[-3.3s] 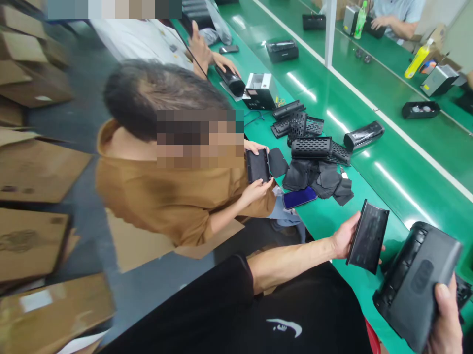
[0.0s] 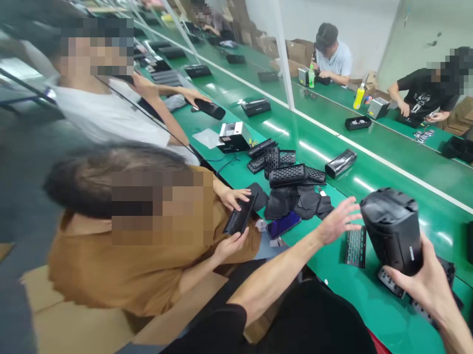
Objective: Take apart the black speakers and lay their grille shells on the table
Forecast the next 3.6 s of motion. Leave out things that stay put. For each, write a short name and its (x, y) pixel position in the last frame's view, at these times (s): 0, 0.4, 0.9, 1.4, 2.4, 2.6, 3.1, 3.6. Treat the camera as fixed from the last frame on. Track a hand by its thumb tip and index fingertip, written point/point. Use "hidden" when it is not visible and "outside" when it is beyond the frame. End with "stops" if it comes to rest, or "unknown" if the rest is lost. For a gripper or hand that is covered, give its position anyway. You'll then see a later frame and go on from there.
black speaker: (393, 232) (385, 248) (384, 252) (372, 248) (377, 234) (380, 229) (405, 205) (410, 203)
black speaker: (341, 163) (341, 163) (341, 163) (341, 163) (341, 163) (341, 163) (341, 163) (352, 168)
right hand: (384, 260)/(405, 229) (397, 274)/(415, 236) (408, 283)/(425, 244) (397, 247)/(396, 238) (393, 228)/(391, 230) (395, 222)/(395, 229) (418, 211)/(416, 211) (421, 213)/(425, 219)

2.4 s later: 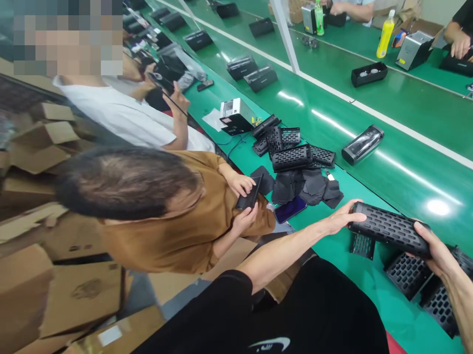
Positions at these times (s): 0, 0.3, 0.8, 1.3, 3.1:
black speaker: (389, 229) (395, 222) (432, 193) (441, 189) hidden
black speaker: (362, 145) (362, 145) (362, 145) (368, 144) (350, 285)
left hand: (368, 219)/(366, 203) (374, 214)/(368, 196) (374, 174)/(366, 159) (359, 168)/(351, 145) (339, 257)/(333, 246)
right hand: (410, 224)/(408, 222) (415, 216)/(414, 222) (450, 202)/(447, 201) (453, 204)/(458, 210) unknown

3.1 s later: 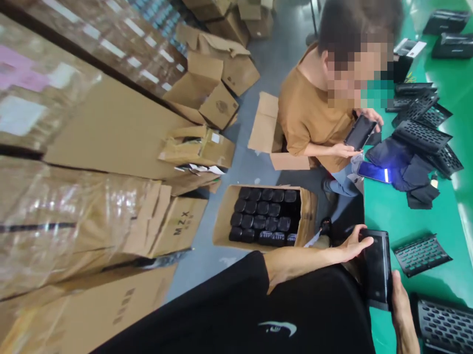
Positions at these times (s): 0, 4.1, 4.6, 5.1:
black speaker: (377, 268) (405, 233) (403, 227) (401, 206)
left hand: (374, 242)/(368, 229) (380, 204)/(399, 220) unknown

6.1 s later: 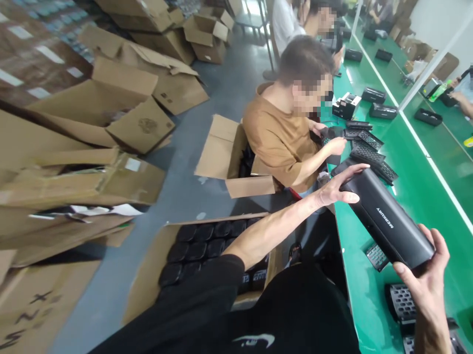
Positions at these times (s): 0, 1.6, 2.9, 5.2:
black speaker: (387, 218) (385, 234) (361, 249) (452, 250)
left hand: (357, 202)/(371, 166) (364, 233)/(372, 198) (352, 220)/(350, 220) (266, 259)/(265, 261)
right hand: (392, 259)/(429, 229) (380, 255)/(407, 224) (386, 257)/(383, 249) unknown

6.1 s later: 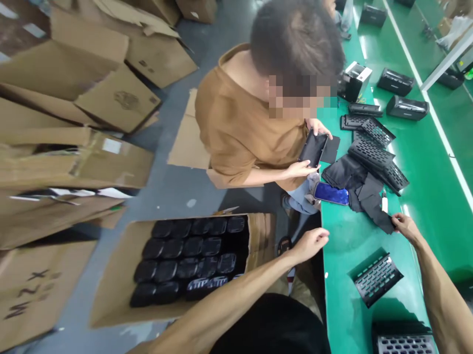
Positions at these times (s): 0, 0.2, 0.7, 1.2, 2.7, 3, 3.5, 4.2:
perforated black grille shell: (378, 279) (378, 279) (378, 279) (378, 279) (365, 274) (356, 274) (328, 284) (271, 299)
black fabric sheet: (380, 213) (378, 226) (376, 226) (438, 266) (369, 256) (356, 267) (329, 281) (277, 293)
thin stack of black fabric sheets: (378, 212) (377, 226) (370, 227) (386, 230) stops
left hand: (326, 239)/(329, 237) (347, 237)/(350, 235) (356, 238)/(361, 225) (376, 245)/(377, 226) (356, 255)/(350, 255) (346, 260)/(341, 250) (314, 265)/(315, 249) (239, 282)/(262, 262)
right hand: (390, 214)/(392, 217) (390, 217)/(395, 221) (384, 221)/(384, 227) (442, 276)/(433, 277) (380, 263)/(383, 271) (381, 274)/(373, 269) (358, 283)/(360, 283) (313, 295)/(323, 287)

